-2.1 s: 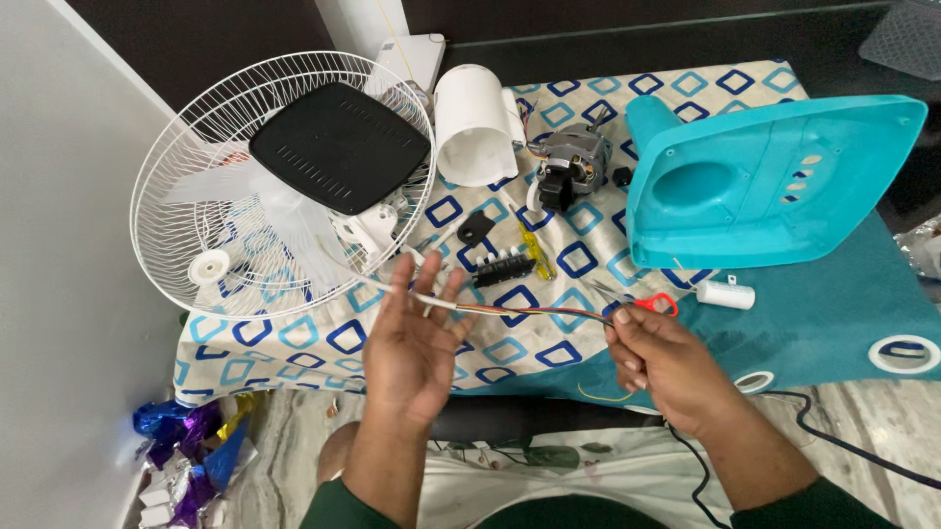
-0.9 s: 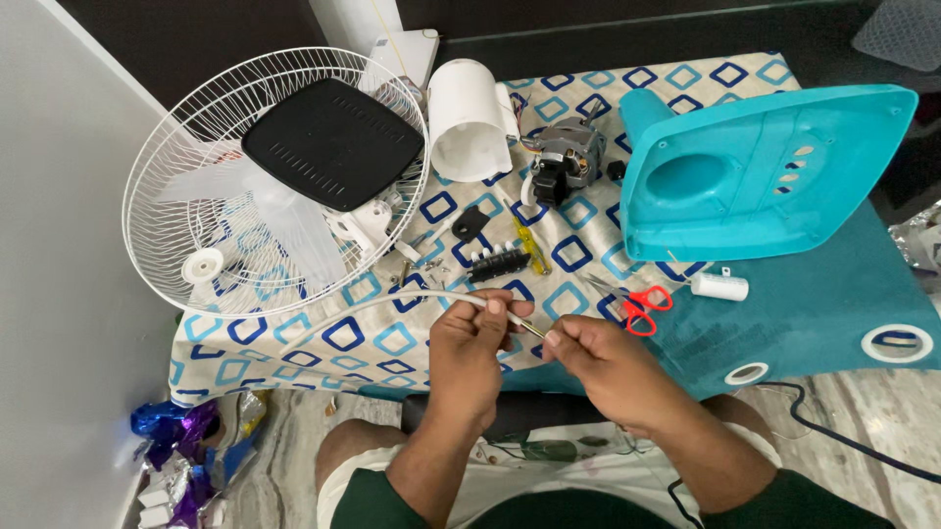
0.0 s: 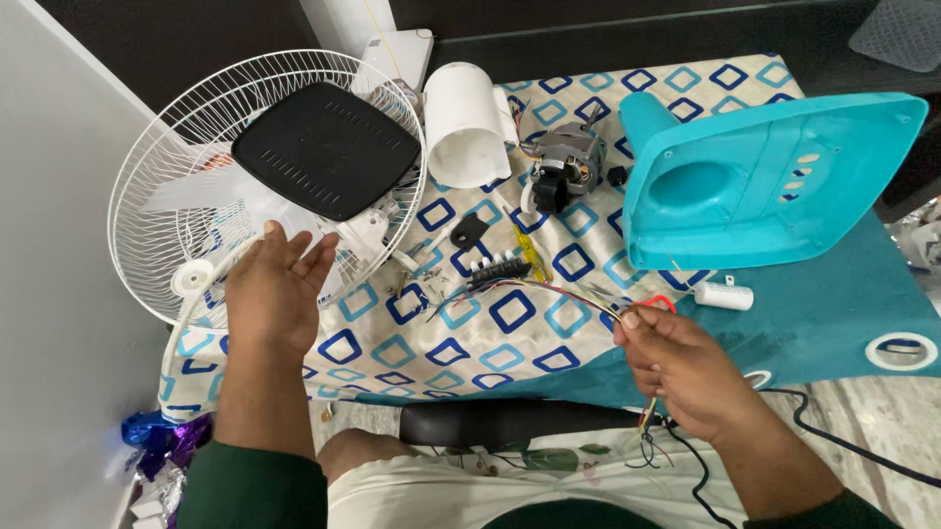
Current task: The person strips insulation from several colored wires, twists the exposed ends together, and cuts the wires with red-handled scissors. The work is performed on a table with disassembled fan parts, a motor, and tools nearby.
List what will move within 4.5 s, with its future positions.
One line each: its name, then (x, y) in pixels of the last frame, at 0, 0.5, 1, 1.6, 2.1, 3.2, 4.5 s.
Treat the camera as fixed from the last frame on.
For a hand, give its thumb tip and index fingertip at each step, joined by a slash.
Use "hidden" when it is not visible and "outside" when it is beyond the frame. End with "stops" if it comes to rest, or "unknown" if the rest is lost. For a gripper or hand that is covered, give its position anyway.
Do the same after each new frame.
bundle of colored wires: (566, 292) (566, 280) (548, 349) (489, 319) (465, 329) (468, 329) (487, 352)
white insulation sleeve: (198, 294) (221, 309) stops
left hand: (267, 228)/(276, 236) (472, 308)/(488, 309) (473, 299)/(489, 289) (348, 282)/(360, 283) (285, 291)/(298, 294) (282, 290)/(296, 293) (459, 290)/(467, 301)
right hand: (631, 317)/(624, 342) (619, 309)/(604, 332) (612, 376)/(606, 403) (629, 349)/(613, 359) (624, 349)/(613, 347) (643, 343)/(645, 365) (564, 366)/(560, 352)

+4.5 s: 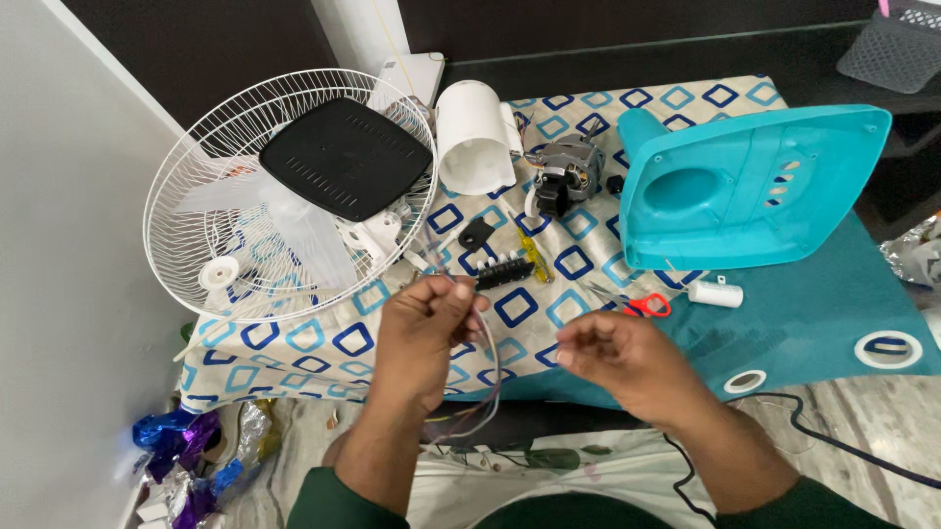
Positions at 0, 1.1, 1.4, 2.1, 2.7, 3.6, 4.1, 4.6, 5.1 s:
bundle of colored wires: (490, 341) (549, 333) (565, 334) (686, 296) (664, 296) (571, 343) (566, 368) (563, 380) (552, 338)
black and blue wire pair: hidden hidden (536, 329) (424, 309) (431, 336) (524, 338) (496, 332) (488, 344) (510, 322)
left hand: (463, 283)/(471, 293) (525, 314)/(531, 316) (503, 303)/(509, 308) (328, 293)/(331, 296) (416, 297)/(421, 297) (511, 315)/(518, 314) (441, 281)/(456, 283) (431, 275)/(446, 281) (502, 304)/(514, 304)
right hand: (562, 356)/(558, 345) (555, 346)/(540, 347) (567, 329)/(553, 329) (710, 272)/(702, 269) (680, 277)/(666, 267) (545, 356)/(543, 362) (540, 385)/(549, 393) (538, 402)/(545, 412) (568, 341)/(563, 365)

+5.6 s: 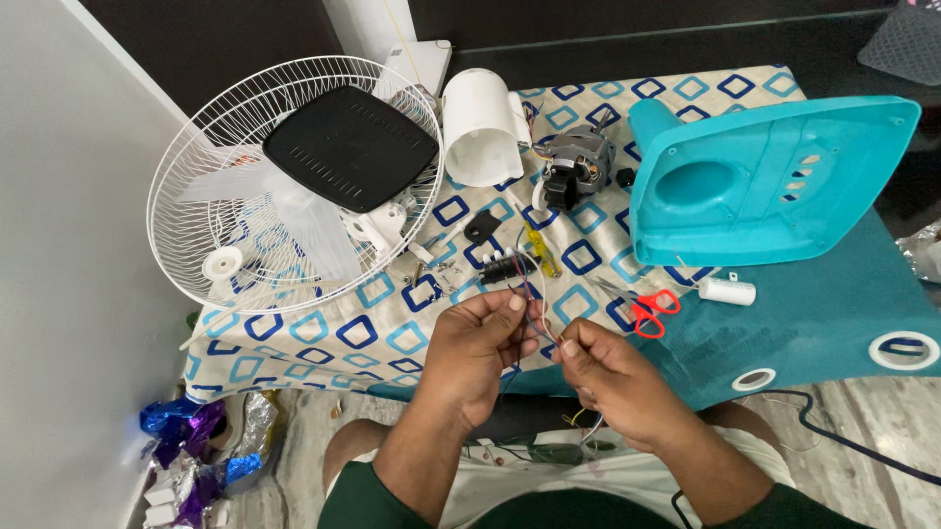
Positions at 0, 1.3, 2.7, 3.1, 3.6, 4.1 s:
bundle of colored wires: (551, 335) (690, 292) (660, 301) (630, 312) (614, 327) (607, 333)
black and blue wire pair: (519, 338) (452, 291) (531, 349) (551, 360) (555, 328) (557, 348)
left hand: (515, 298)/(531, 302) (419, 267)/(429, 267) (522, 318)/(529, 320) (551, 335)/(556, 336) (546, 326)/(553, 325) (552, 341)/(563, 344)
right hand: (565, 343)/(561, 364) (697, 279)/(674, 295) (631, 287)/(616, 285) (585, 298)/(570, 308) (564, 334)/(564, 333) (567, 346)/(589, 349)

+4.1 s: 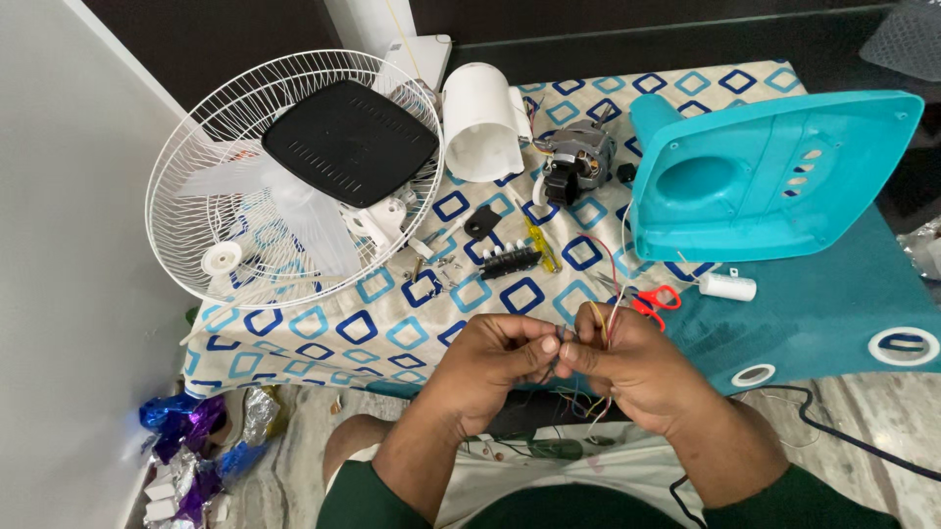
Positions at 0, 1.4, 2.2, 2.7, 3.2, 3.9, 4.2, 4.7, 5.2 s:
bundle of colored wires: (609, 331) (604, 358) (599, 368) (625, 337) (629, 323) (631, 317) (628, 315) (626, 318) (627, 323)
black and blue wire pair: (559, 345) (419, 303) (419, 323) (421, 293) (420, 281) (419, 292) (389, 290) (419, 312) (412, 315)
left hand: (553, 339)/(565, 341) (227, 214)/(241, 214) (201, 222)/(217, 223) (218, 220)/(231, 215) (228, 223)/(243, 216) (206, 200)/(117, 197) (496, 289)/(516, 271) (565, 330)/(566, 318) (567, 323)/(565, 318)
right hand: (568, 343)/(590, 346) (573, 368)/(566, 390) (574, 389)/(588, 416) (594, 353)/(587, 363) (590, 332)/(578, 322) (586, 322)/(584, 321) (585, 322)/(582, 321) (582, 323)/(578, 324) (610, 300)/(582, 314)

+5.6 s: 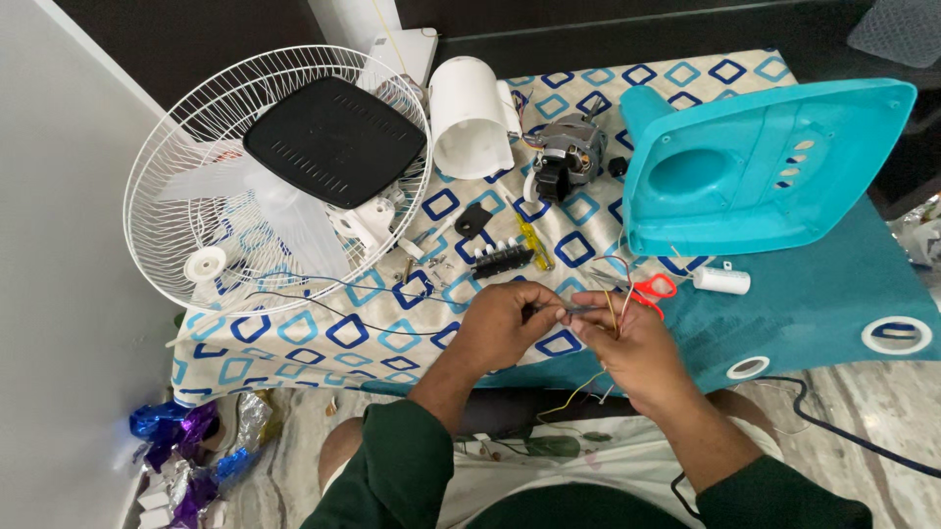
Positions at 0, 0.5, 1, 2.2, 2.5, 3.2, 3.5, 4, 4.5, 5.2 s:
bundle of colored wires: (616, 319) (637, 306) (634, 302) (615, 300) (607, 260) (692, 287) (671, 297) (672, 291) (620, 337) (596, 341)
red-handled scissors: (643, 289) (643, 289) (643, 289) (643, 289) (643, 289) (643, 289) (644, 292) (653, 282) (589, 338) (560, 339)
left hand: (561, 316)/(557, 312) (560, 323)/(560, 316) (558, 315)/(558, 312) (560, 303)/(558, 307) (557, 300)/(558, 303) (560, 304)/(559, 302) (560, 305)/(559, 304) (560, 304)/(559, 304) (555, 295)/(554, 292) (558, 297)/(557, 295)
right hand: (574, 325)/(573, 303) (601, 300)/(593, 293) (601, 297)/(591, 286) (580, 295)/(573, 299) (606, 270)/(604, 250) (670, 282)/(694, 263) (646, 313)/(663, 294) (655, 295)/(671, 284) (583, 339)/(578, 367) (555, 342)/(556, 375)

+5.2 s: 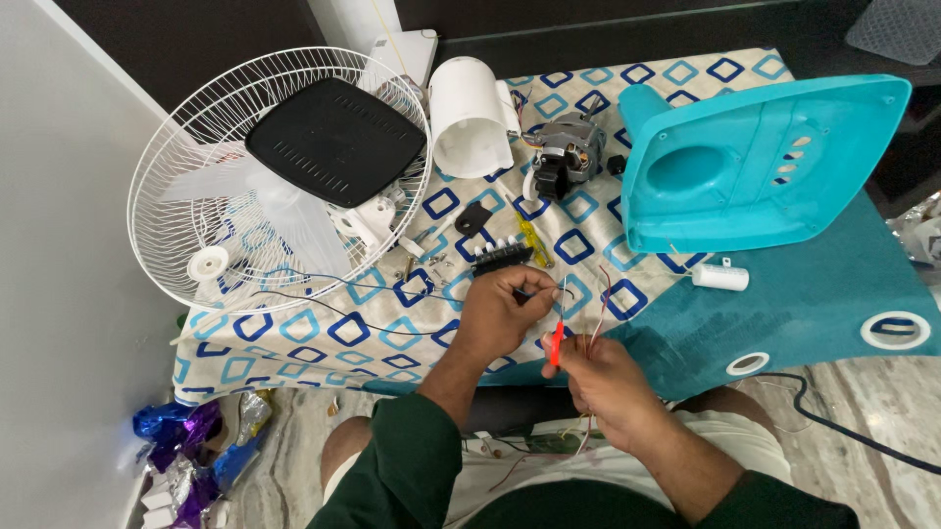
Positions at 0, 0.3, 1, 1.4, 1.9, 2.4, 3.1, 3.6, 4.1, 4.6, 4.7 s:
bundle of colored wires: (594, 338) (594, 338) (638, 328) (653, 318) (660, 311) (658, 313) (630, 327) (612, 334) (594, 317) (592, 321) (597, 328)
black and blue wire pair: (404, 312) (405, 310) (413, 308) (444, 290) (465, 287) (463, 294) (603, 309) (475, 262) (426, 235) (418, 218) (431, 221)
red-handled scissors: (557, 335) (559, 335) (615, 317) (633, 311) (639, 305) (637, 308) (640, 274) (598, 285) (577, 231) stops
left hand: (556, 295)/(555, 292) (555, 293)/(554, 292) (572, 289)/(567, 285) (605, 276)/(605, 267) (605, 282)/(605, 272) (594, 277)/(598, 270) (546, 172)/(557, 183) (331, 183)/(344, 191) (276, 198)/(286, 202) (296, 216)/(254, 185) (310, 210)/(275, 175)
right hand: (553, 340)/(554, 372) (558, 343)/(563, 372) (605, 317)/(604, 344) (623, 313)/(619, 339) (628, 306)/(626, 329) (626, 308)/(624, 335) (671, 277)/(606, 306) (587, 294)/(576, 301) (566, 243)/(570, 247) (571, 237)/(571, 233) (571, 230)/(572, 232)

